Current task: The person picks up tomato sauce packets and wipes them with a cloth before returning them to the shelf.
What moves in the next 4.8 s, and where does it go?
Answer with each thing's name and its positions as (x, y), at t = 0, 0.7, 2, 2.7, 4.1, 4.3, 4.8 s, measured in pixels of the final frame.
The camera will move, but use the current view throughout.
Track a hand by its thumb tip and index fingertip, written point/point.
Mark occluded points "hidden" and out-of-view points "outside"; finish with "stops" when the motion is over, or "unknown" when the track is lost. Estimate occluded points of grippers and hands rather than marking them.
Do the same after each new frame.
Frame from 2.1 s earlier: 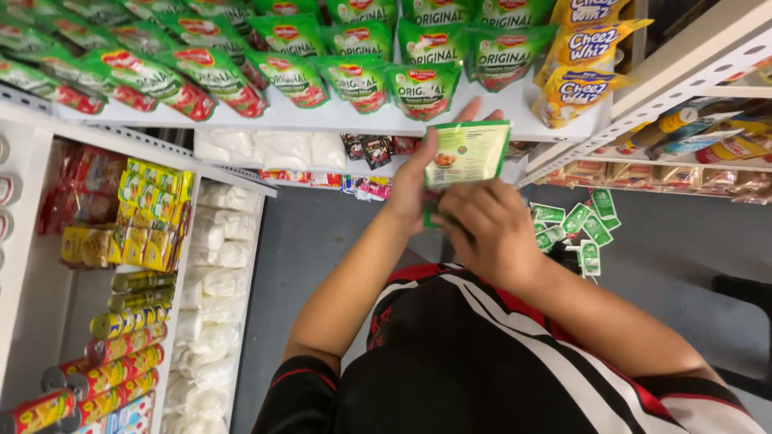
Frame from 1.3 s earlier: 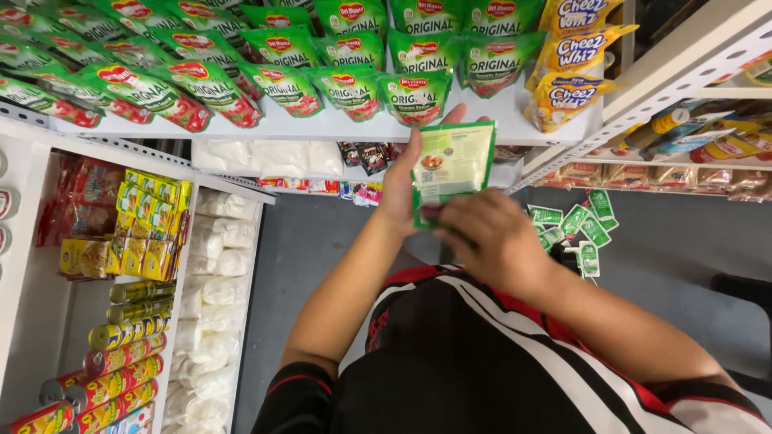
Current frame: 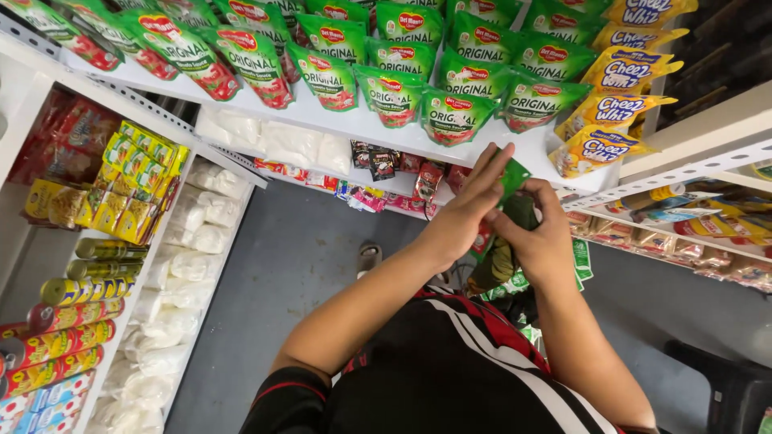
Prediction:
green tomato sauce pouch: (499, 203) (472, 207) (458, 155) (433, 110) (413, 175) (429, 141) (423, 169)
bunched patterned cloth: (513, 229) (547, 192) (463, 182) (431, 128) (427, 118) (388, 155) (434, 123)
left hand: (503, 179)/(513, 137) (460, 191)/(476, 188) (430, 99)/(479, 125) (415, 50)/(457, 81) (425, 116)/(463, 111) (399, 105)/(445, 101) (402, 132)/(431, 150)
right hand: (485, 217)/(512, 189) (529, 184)/(547, 170) (462, 189)/(458, 177) (420, 132)/(425, 121) (406, 142)/(406, 113) (360, 195)/(371, 148) (416, 147)/(423, 129)

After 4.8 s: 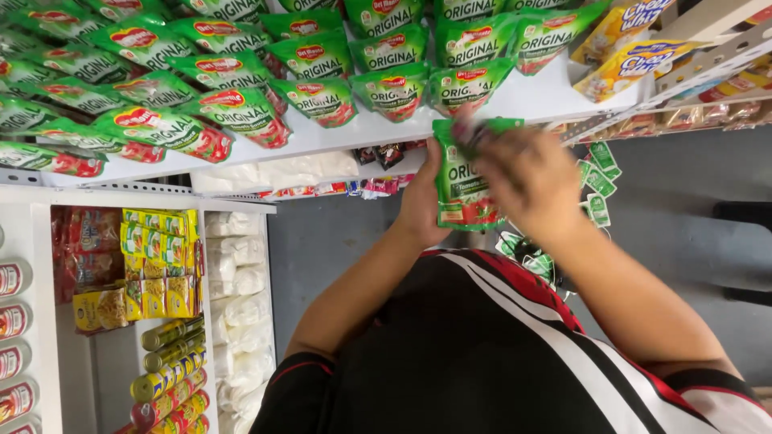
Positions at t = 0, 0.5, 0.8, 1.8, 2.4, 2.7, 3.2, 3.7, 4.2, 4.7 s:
green tomato sauce pouch: (468, 175) (474, 181) (475, 180) (480, 163) (475, 167) (475, 180) (487, 162) (467, 179) (469, 157) (466, 152)
bunched patterned cloth: (485, 141) (494, 143) (519, 135) (489, 195) (507, 196) (499, 171) (493, 191) (498, 166) (467, 214) (493, 205)
left hand: (431, 148)/(468, 153) (430, 141)/(482, 145) (436, 146)/(478, 127) (438, 133)/(481, 110) (433, 141)/(471, 104) (449, 146)/(483, 117) (451, 145)/(493, 117) (440, 137)/(487, 116) (424, 127)/(467, 120) (420, 109)/(476, 105)
right hand: (474, 173)/(476, 152) (482, 159)/(502, 170) (505, 159)/(529, 141) (463, 218)/(458, 192) (487, 212)/(477, 184) (482, 197)/(474, 159) (481, 203)/(475, 176) (478, 183)/(475, 149) (461, 224)/(455, 194) (476, 216)/(474, 190)

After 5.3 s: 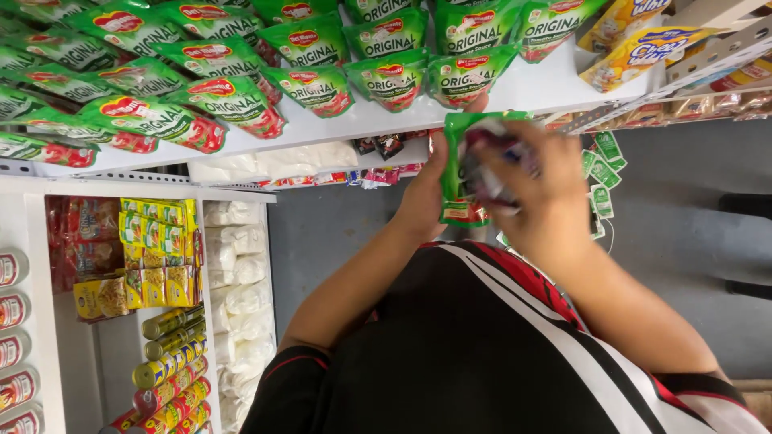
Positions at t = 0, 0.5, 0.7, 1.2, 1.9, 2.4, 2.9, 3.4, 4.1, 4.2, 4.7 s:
green tomato sauce pouch: (463, 174) (464, 186) (478, 142) (462, 158) (464, 149) (455, 147) (496, 156) (549, 165) (553, 178) (541, 173) (536, 186)
bunched patterned cloth: (496, 163) (488, 149) (471, 185) (474, 218) (479, 174) (521, 154) (562, 177) (613, 143) (611, 152) (587, 178) (573, 205)
left hand: (429, 135)/(476, 110) (433, 139)/(470, 140) (428, 136)/(477, 136) (447, 144)/(462, 102) (419, 136)/(478, 105) (425, 112)/(469, 98) (466, 128)/(500, 117) (523, 138)/(546, 99) (537, 150)/(558, 110) (534, 153)/(557, 118) (518, 168)/(532, 123)
right hand: (483, 180)/(477, 149) (496, 177)/(459, 138) (479, 201)/(446, 170) (486, 237)/(448, 213) (484, 198)/(460, 153) (505, 169)/(496, 138) (571, 194)/(534, 163) (602, 180)/(583, 145) (591, 184)/(578, 152) (579, 205)/(562, 172) (556, 229)/(543, 194)

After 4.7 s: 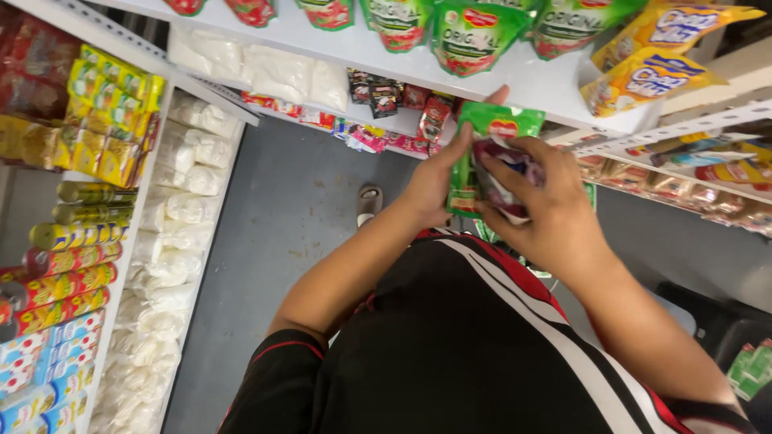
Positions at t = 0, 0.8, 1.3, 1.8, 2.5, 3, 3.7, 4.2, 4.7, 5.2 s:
green tomato sauce pouch: (482, 151) (478, 170) (472, 119) (476, 117) (468, 126) (473, 135) (496, 166) (506, 146) (510, 177) (507, 134)
bunched patterned cloth: (507, 177) (523, 161) (502, 219) (510, 200) (510, 195) (566, 211) (536, 164) (505, 195) (564, 200) (502, 188)
left hand: (472, 121)/(503, 88) (460, 126)/(503, 106) (435, 91)/(458, 75) (466, 97)/(490, 66) (452, 111)/(482, 87) (455, 127)/(489, 101) (498, 129)/(515, 98) (486, 136)/(531, 103) (498, 133)/(512, 120) (476, 132)/(516, 91)
right hand: (485, 199)/(484, 154) (513, 194)/(501, 149) (477, 231)/(475, 198) (488, 206)/(497, 179) (497, 212)/(493, 181) (537, 245)/(529, 192) (510, 185)/(511, 145) (491, 205)/(485, 171) (527, 204)/(545, 160) (478, 213)/(490, 166)

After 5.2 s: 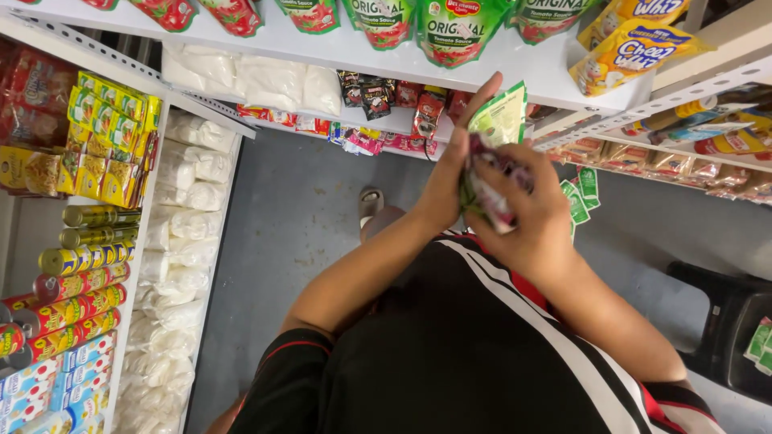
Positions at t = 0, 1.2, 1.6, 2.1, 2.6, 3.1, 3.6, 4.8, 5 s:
green tomato sauce pouch: (496, 129) (464, 118) (463, 119) (465, 155) (486, 139) (480, 150) (474, 158) (489, 146) (473, 145)
bunched patterned cloth: (495, 183) (468, 192) (463, 192) (504, 153) (478, 186) (480, 189) (517, 159) (449, 196) (480, 180)
left hand: (464, 129)/(502, 86) (417, 84)/(471, 52) (420, 84)/(474, 56) (445, 101)/(496, 80) (447, 86)/(504, 92) (439, 98)/(503, 91) (431, 95)/(502, 91) (462, 103)/(522, 110) (435, 89)/(507, 111)
right hand: (473, 209)/(481, 162) (471, 209)/(459, 169) (471, 211)/(452, 166) (476, 179)/(471, 129) (462, 193)/(458, 170) (472, 199)/(472, 182) (497, 176)/(496, 159) (436, 215)/(431, 187) (464, 203)/(456, 166)

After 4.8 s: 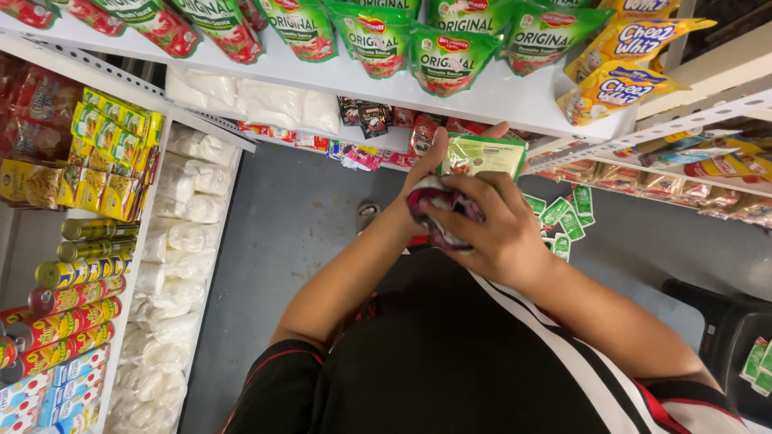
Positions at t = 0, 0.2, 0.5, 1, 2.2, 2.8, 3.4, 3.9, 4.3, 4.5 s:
green tomato sauce pouch: (482, 165) (467, 164) (476, 164) (474, 166) (435, 163) (434, 144) (453, 162) (433, 144) (428, 169) (419, 155)
bunched patterned cloth: (444, 213) (474, 197) (462, 209) (471, 206) (477, 216) (465, 241) (450, 265) (480, 205) (459, 177) (409, 192)
left hand: (456, 124)/(514, 130) (430, 110)/(500, 132) (437, 111)/(504, 140) (443, 114)/(501, 133) (392, 122)/(423, 117) (380, 119)/(421, 80) (439, 168)/(473, 77) (425, 123)/(449, 129) (423, 127)/(447, 152) (401, 115)/(436, 143)
right hand: (431, 232)/(426, 204) (458, 219)/(450, 184) (455, 216)/(449, 186) (467, 220)/(458, 189) (462, 231)/(464, 204) (450, 253)/(451, 221) (467, 263)/(444, 237) (458, 197)/(500, 184) (430, 187)/(444, 153) (402, 202)/(412, 171)

